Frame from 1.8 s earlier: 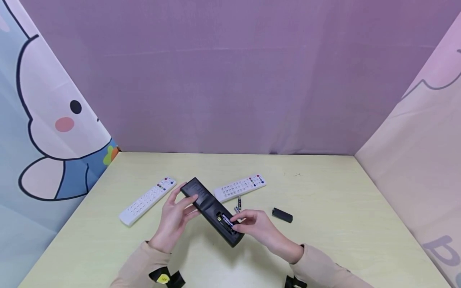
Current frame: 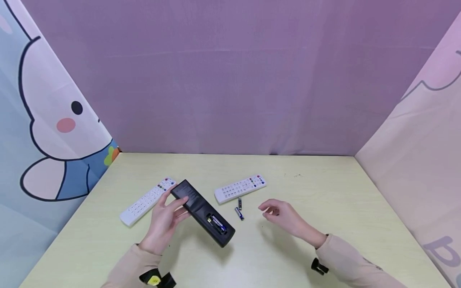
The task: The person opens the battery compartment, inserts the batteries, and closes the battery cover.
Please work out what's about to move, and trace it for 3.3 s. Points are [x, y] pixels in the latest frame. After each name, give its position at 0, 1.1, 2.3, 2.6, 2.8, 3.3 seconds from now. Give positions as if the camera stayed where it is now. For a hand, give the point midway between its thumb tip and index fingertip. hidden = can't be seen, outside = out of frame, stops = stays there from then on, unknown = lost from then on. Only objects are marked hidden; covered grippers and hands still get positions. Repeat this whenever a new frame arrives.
right hand: [261, 213] [275, 212] [276, 215] [274, 213] [273, 211] [268, 209]

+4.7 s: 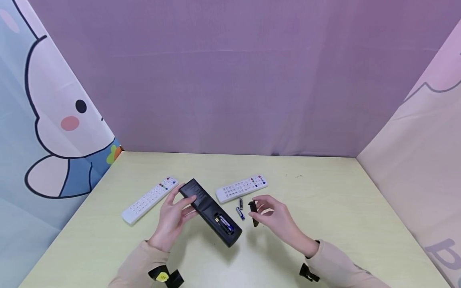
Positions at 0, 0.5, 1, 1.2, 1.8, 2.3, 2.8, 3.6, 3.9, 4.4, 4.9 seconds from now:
black battery cover: hidden [243, 212] [238, 213] [236, 214] [234, 216] [232, 218] [231, 221] [233, 225] [234, 227] [234, 228] [229, 221]

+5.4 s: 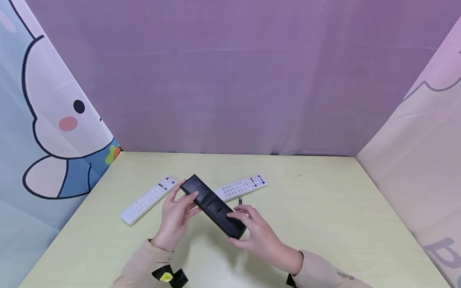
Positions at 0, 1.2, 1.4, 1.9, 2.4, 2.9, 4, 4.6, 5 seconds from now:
black remote control: [213, 207] [215, 207] [214, 206] [215, 205] [215, 207] [213, 210] [177, 215] [164, 213] [169, 208]
right hand: [226, 229] [229, 227] [230, 226] [231, 225] [230, 226] [229, 229] [268, 227] [281, 225] [283, 224]

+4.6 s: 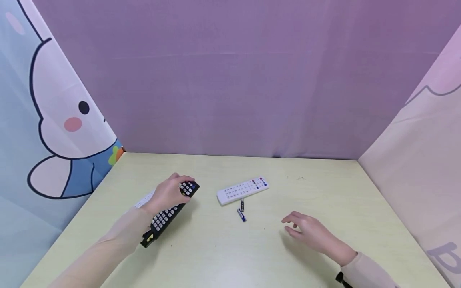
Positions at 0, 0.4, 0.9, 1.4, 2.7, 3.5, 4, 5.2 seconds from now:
black remote control: [170, 213] [175, 208] [178, 205] [181, 205] [176, 208] stops
left hand: [190, 190] [191, 190] [193, 191] [195, 194] [204, 185] [235, 186] [240, 190] [239, 192]

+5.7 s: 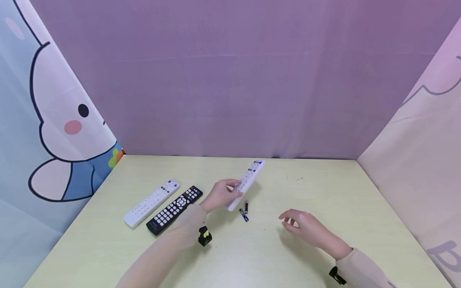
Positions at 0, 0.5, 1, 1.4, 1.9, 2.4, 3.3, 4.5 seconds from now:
white remote control: [246, 185] [240, 177] [233, 177] [230, 177] [230, 180] [229, 185] [229, 189] [228, 196]
left hand: [240, 188] [235, 182] [229, 183] [226, 184] [226, 188] [228, 195] [225, 193] [205, 183]
right hand: [281, 222] [277, 224] [271, 226] [263, 222] [251, 216] [245, 213] [245, 212] [249, 224]

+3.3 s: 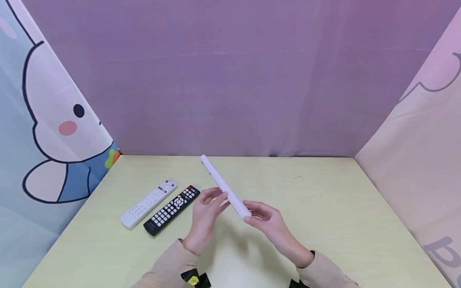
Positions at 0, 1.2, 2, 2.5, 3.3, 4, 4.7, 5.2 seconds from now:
white remote control: [226, 188] [225, 196] [228, 201] [229, 204] stops
white battery cover: hidden [243, 210] [244, 216] [246, 221] [247, 222] [248, 222] stops
left hand: [222, 192] [202, 182] [207, 187] [209, 190] [211, 191] [210, 191] [208, 192] [207, 193]
right hand: [243, 211] [247, 223] [245, 226] [240, 223] [239, 225] [240, 223] [243, 219] [243, 218]

